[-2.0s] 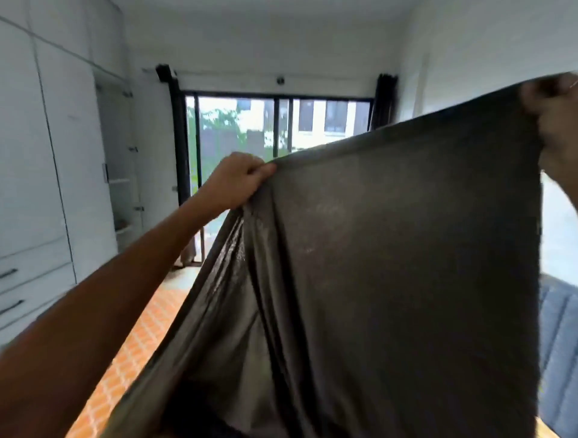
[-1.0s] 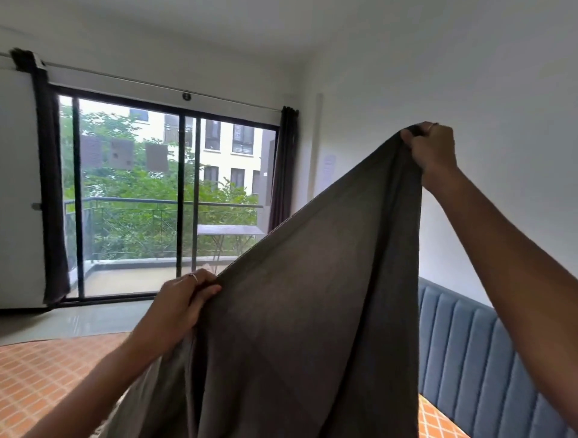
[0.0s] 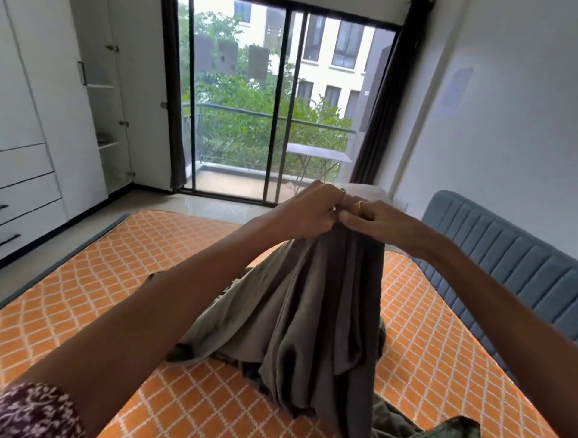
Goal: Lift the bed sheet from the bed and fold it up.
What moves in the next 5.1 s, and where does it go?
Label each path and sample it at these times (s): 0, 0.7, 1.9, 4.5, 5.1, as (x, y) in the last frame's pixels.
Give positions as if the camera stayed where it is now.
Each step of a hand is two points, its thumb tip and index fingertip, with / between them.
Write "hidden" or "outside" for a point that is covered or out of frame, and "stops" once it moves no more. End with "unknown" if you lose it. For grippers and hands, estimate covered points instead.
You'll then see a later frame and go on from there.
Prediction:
dark olive green bed sheet: (312, 321) (322, 327) (347, 318) (415, 87) (409, 147)
left hand: (344, 213)/(351, 216) (338, 213)/(343, 211) (293, 381)/(291, 387) outside outside/(238, 4)
right hand: (335, 215)/(333, 227) (344, 221)/(348, 222) (404, 203)/(407, 208) unknown

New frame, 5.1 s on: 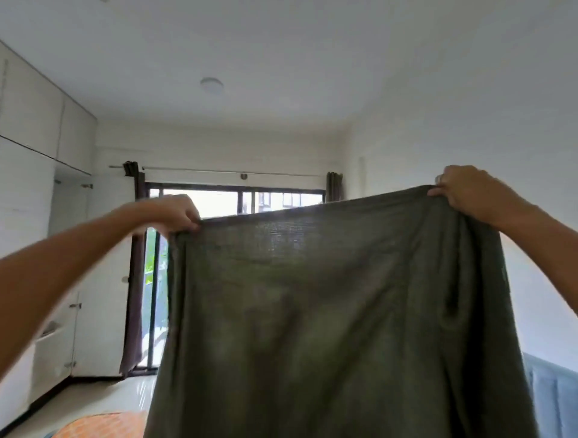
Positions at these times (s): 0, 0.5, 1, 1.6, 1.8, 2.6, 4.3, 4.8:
dark olive green bed sheet: (339, 321) (358, 384) outside outside outside outside outside outside
left hand: (188, 233)/(186, 239) (211, 280)/(214, 272) (309, 404)/(310, 396) outside/(358, 436) outside outside unknown
right hand: (428, 193)/(446, 202) (456, 253)/(462, 264) (414, 397)/(407, 391) outside outside outside (450, 419)/(448, 410) outside

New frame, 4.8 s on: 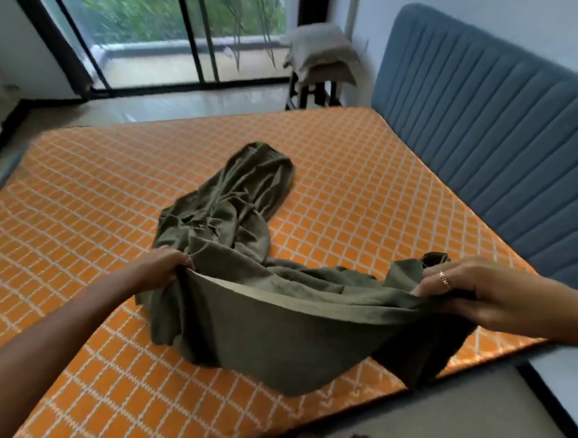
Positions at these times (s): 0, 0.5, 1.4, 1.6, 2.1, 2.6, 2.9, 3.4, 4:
dark olive green bed sheet: (266, 294) (282, 292) (293, 291) (289, 299) (282, 299) (340, 261) (344, 251) (347, 269) (351, 280)
left hand: (169, 271)/(190, 272) (253, 263)/(245, 270) (297, 336)/(313, 348) (274, 343)/(292, 351) (300, 358)/(295, 360) (259, 185)/(263, 187) (311, 244)/(335, 232) (351, 205)/(351, 186) (295, 232)/(284, 247)
right hand: (415, 298)/(398, 302) (461, 377)/(430, 365) outside (493, 434)/(462, 428) (530, 363)/(500, 350) outside/(568, 103) outside outside outside

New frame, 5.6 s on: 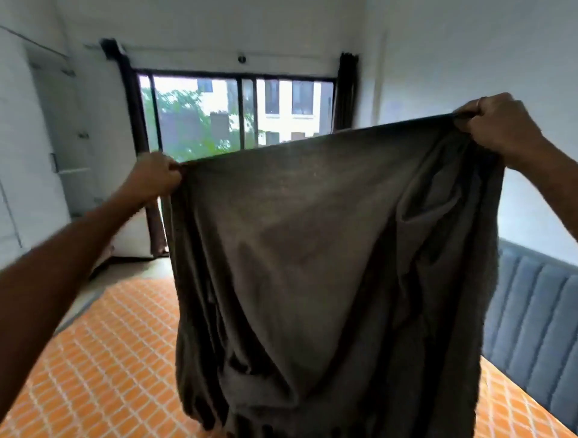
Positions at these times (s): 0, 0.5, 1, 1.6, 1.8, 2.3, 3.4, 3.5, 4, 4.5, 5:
dark olive green bed sheet: (334, 284) (355, 263) (351, 249) (341, 254) (340, 293) (290, 381) (286, 400) (288, 401) (296, 406) (314, 437) (321, 433)
left hand: (179, 169)/(171, 172) (209, 180)/(199, 190) (185, 173)/(196, 171) (179, 174)/(197, 170) (216, 195)/(218, 198) (303, 250)/(308, 256) outside outside outside (230, 414)/(242, 424) outside/(277, 433)

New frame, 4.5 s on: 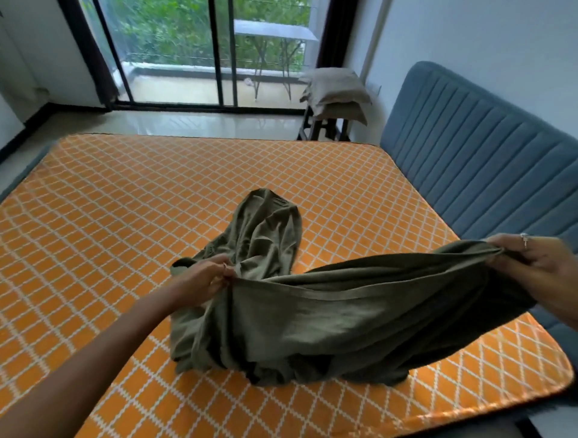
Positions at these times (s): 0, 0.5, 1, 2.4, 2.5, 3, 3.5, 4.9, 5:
dark olive green bed sheet: (316, 307) (323, 304) (317, 310) (316, 315) (318, 316) (319, 312) (317, 315) (329, 336) (328, 336)
left hand: (223, 279)/(236, 286) (270, 303)/(272, 295) (332, 286)/(328, 289) (350, 435)/(346, 421) (350, 399)/(343, 404) (299, 369)/(295, 367) (315, 287)/(312, 288) (345, 331)/(343, 330) (338, 316)/(338, 319)
right hand: (482, 260)/(469, 256) (515, 280)/(511, 279) (555, 325)/(527, 321) (523, 296)/(504, 289) (519, 294)/(505, 290) (530, 293)/(508, 287) outside/(544, 336) outside outside/(572, 373)

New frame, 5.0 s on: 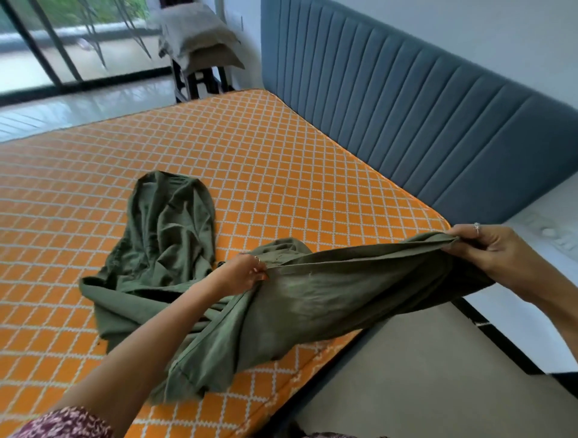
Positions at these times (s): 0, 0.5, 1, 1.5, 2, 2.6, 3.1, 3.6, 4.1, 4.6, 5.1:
dark olive green bed sheet: (248, 298) (232, 305) (233, 299) (234, 291) (264, 242) outside outside (169, 41) (150, 34) outside (194, 176)
left hand: (262, 273)/(264, 274) (252, 275)/(258, 272) (277, 293)/(277, 293) (284, 295)/(281, 295) (166, 154)/(173, 158) unknown
right hand: (461, 244)/(432, 240) (448, 235)/(419, 227) (459, 258)/(431, 254) (456, 257)/(433, 252) (411, 112)/(403, 113) unknown

